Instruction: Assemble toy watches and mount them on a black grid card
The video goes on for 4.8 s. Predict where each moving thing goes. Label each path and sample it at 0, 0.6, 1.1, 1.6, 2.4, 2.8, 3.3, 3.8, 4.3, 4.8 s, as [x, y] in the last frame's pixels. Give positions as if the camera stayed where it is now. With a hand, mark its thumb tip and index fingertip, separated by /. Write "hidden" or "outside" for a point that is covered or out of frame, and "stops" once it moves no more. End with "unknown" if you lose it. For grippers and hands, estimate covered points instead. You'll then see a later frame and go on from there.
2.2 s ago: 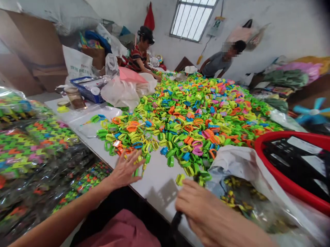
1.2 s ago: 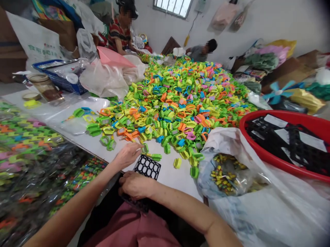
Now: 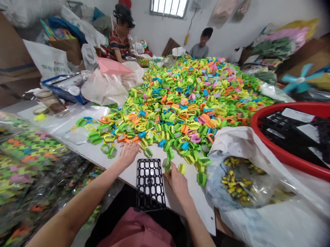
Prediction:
black grid card: [151, 184] [151, 184] [151, 184] [151, 184] [153, 187] [157, 187] [158, 184] [158, 184] [158, 184] [149, 186]
green toy watch: [167, 165] [164, 157] [156, 162] [154, 158] [147, 153] [141, 156] [141, 158] [141, 157] [143, 156] [139, 157]
orange toy watch: [133, 140] [139, 136] [135, 141] [137, 150] [133, 140] stops
yellow toy watch: hidden hidden hidden hidden hidden hidden [169, 161] [165, 159] [158, 156] [145, 156]
left hand: [135, 146]/[138, 148] [130, 138]/[129, 140] [130, 153]/[130, 151] [136, 158]/[134, 160] [148, 163]/[150, 152] [146, 161]/[145, 147] [143, 167]/[141, 153] [145, 163]/[144, 165] [144, 162]/[144, 165] [138, 163]/[139, 155]
right hand: [169, 171]/[170, 163] [153, 162]/[153, 161] [152, 162]/[151, 162] [146, 160]/[145, 160] [147, 163]/[143, 160] [162, 138]/[160, 136] [174, 161]/[169, 156] [171, 153]/[166, 153] [151, 160]/[149, 161] [143, 161]/[142, 159]

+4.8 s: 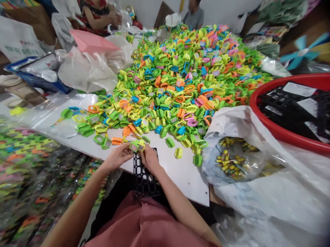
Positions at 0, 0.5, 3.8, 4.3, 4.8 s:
black grid card: [146, 173] [137, 176] hidden hidden [144, 173]
right hand: [139, 150]/[137, 148] [126, 139]/[124, 140] unknown

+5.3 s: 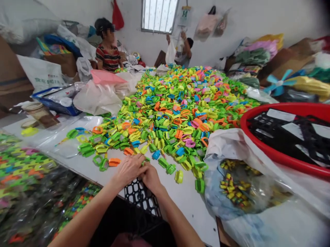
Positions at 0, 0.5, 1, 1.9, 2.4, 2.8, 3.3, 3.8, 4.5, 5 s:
black grid card: [143, 198] [143, 196] [142, 197] [137, 187] [139, 189] [140, 182] [137, 183] [138, 180] stops
yellow toy watch: hidden [163, 148] [154, 151] [136, 155] hidden hidden hidden hidden hidden hidden
yellow toy watch: hidden hidden hidden [147, 141] [137, 156] [126, 172] [123, 168] [120, 165] hidden hidden
left hand: [145, 163]/[142, 162] [137, 152]/[136, 144] [146, 166]/[147, 158] [123, 146]/[122, 141] [130, 155]/[132, 147] [132, 155]/[133, 148] [132, 158]/[132, 148] [114, 147]/[118, 141] [128, 156]/[130, 150] [122, 154]/[125, 148]
right hand: [141, 168]/[138, 164] [162, 153]/[161, 153] unknown

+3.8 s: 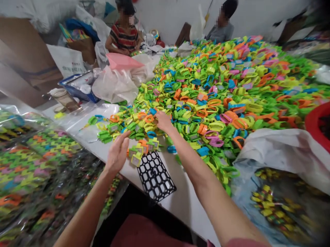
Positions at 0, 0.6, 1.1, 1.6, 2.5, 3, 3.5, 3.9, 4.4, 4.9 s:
black grid card: [156, 176] [156, 176] [156, 176] [148, 180] stops
orange toy watch: hidden [193, 154] [192, 158] [191, 163] stops
blue toy watch: hidden hidden [161, 127] [144, 162] hidden hidden hidden hidden [138, 161] hidden
yellow toy watch: hidden hidden hidden hidden [163, 134] [166, 158] [150, 159] [142, 154] [143, 155] hidden
left hand: [130, 141]/[133, 135] [144, 151]/[146, 144] [138, 149]/[140, 142] [140, 147]/[142, 142] [141, 148]/[138, 140] [142, 146]/[143, 140] [142, 147]/[144, 140] [148, 155]/[142, 143] [134, 145]/[133, 135] [147, 150]/[146, 142]
right hand: [156, 120]/[154, 119] [196, 155]/[198, 153] [165, 137]/[165, 134] [143, 165]/[141, 165] [165, 137]/[160, 137] [164, 160]/[161, 160] [144, 163]/[143, 161] [143, 164]/[140, 162] [174, 145]/[170, 145] [165, 161]/[167, 161]

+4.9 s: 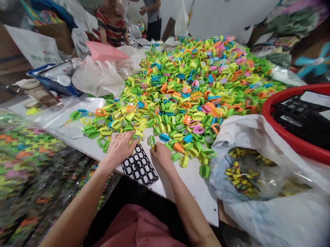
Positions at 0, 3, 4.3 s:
left hand: [136, 138]/[135, 131] [153, 150]/[146, 144] [150, 144]/[148, 138]
right hand: [155, 149]/[156, 150] [139, 149]/[141, 144] [148, 150]/[148, 149]

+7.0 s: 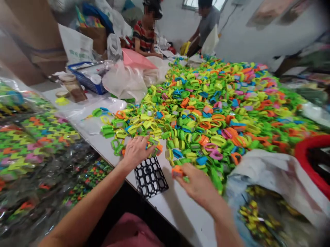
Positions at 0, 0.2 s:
orange toy watch: [178, 172] [176, 187]
right hand: [175, 172]/[174, 174] [175, 188]/[174, 185]

